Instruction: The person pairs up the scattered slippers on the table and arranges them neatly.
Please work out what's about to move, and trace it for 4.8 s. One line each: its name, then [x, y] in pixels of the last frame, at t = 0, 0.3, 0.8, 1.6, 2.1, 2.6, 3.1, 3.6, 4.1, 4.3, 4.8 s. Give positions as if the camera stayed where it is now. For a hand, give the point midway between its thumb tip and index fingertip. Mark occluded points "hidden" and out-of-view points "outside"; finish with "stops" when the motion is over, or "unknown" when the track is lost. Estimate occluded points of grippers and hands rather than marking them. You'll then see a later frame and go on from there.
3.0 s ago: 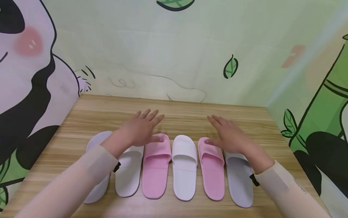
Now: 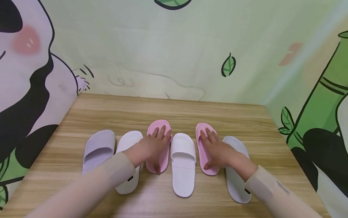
pink slipper: [159, 147] [159, 142] [160, 136] [162, 131] [163, 128] [165, 124] [166, 122] [167, 119] [168, 118] stops
pink slipper: [208, 149] [207, 145] [206, 140] [204, 135] [203, 132] [202, 128] [201, 124] [199, 122] [197, 120] [195, 119] [192, 119]
left hand: [165, 148] [166, 144] [167, 138] [168, 134] [169, 131] [170, 126] [171, 124] [171, 121] [173, 120] stops
right hand: [198, 146] [198, 143] [197, 138] unknown

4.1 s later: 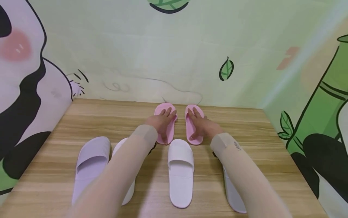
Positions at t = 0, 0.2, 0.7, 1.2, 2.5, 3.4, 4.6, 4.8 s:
left hand: [170, 125] [171, 125] [172, 124] [172, 123] [170, 121] [158, 129] [134, 165] [134, 166]
right hand: [186, 123] [185, 122] [181, 122] [181, 122] [182, 120] [178, 131] [174, 162] [174, 163]

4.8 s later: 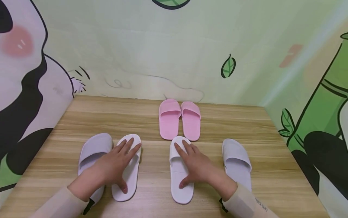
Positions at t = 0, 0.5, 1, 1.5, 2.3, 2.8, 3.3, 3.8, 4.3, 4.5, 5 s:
white slipper: [127, 167] [126, 167] [125, 168] [124, 169] [122, 168] [121, 167] [121, 167] [121, 166] [121, 162] [120, 158] [119, 149]
white slipper: [182, 170] [180, 171] [173, 173] [165, 174] [153, 171] [149, 168] [149, 168] [149, 168] [148, 164] [147, 161] [145, 153]
left hand: [136, 163] [135, 163] [134, 164] [132, 165] [131, 163] [128, 162] [128, 163] [126, 168] [127, 162] [126, 159] [125, 150]
right hand: [175, 160] [173, 161] [168, 163] [160, 164] [149, 161] [146, 158] [146, 161] [146, 169] [144, 164] [143, 161] [142, 153]

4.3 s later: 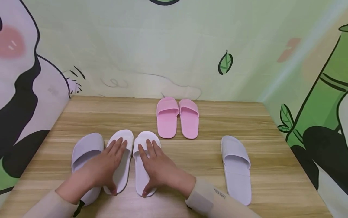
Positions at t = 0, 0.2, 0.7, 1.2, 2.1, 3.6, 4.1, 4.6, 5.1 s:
white slipper: [119, 162] [118, 158] [117, 149] [116, 140] [117, 131] [121, 121] stops
white slipper: [146, 163] [146, 160] [144, 152] [143, 145] [142, 133] [143, 121] stops
left hand: [125, 162] [124, 159] [123, 150] [123, 141] [124, 132] [126, 122] stops
right hand: [142, 164] [142, 161] [139, 153] [139, 145] [138, 133] [140, 122] stops

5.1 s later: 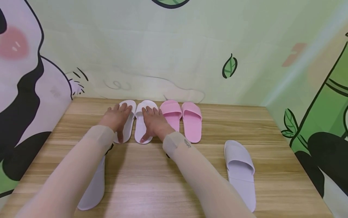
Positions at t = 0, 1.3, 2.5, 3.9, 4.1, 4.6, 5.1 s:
left hand: [129, 123] [128, 118] [113, 145] [106, 157] [106, 157] [108, 158] [111, 161]
right hand: [143, 123] [143, 118] [187, 134] [227, 162] stops

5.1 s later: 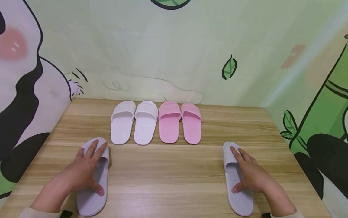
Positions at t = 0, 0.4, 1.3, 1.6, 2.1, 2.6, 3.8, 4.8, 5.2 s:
lavender-gray slipper: [93, 177] [97, 180] [106, 183] [109, 184] [115, 185] [124, 185] [143, 186] [153, 185] [155, 184]
lavender-gray slipper: [238, 178] [236, 179] [232, 180] [230, 180] [227, 181] [223, 182] [214, 184] [208, 185] [205, 185]
left hand: [110, 162] [115, 166] [122, 171] [126, 173] [131, 174] [138, 174] [156, 175] [164, 174] [166, 173]

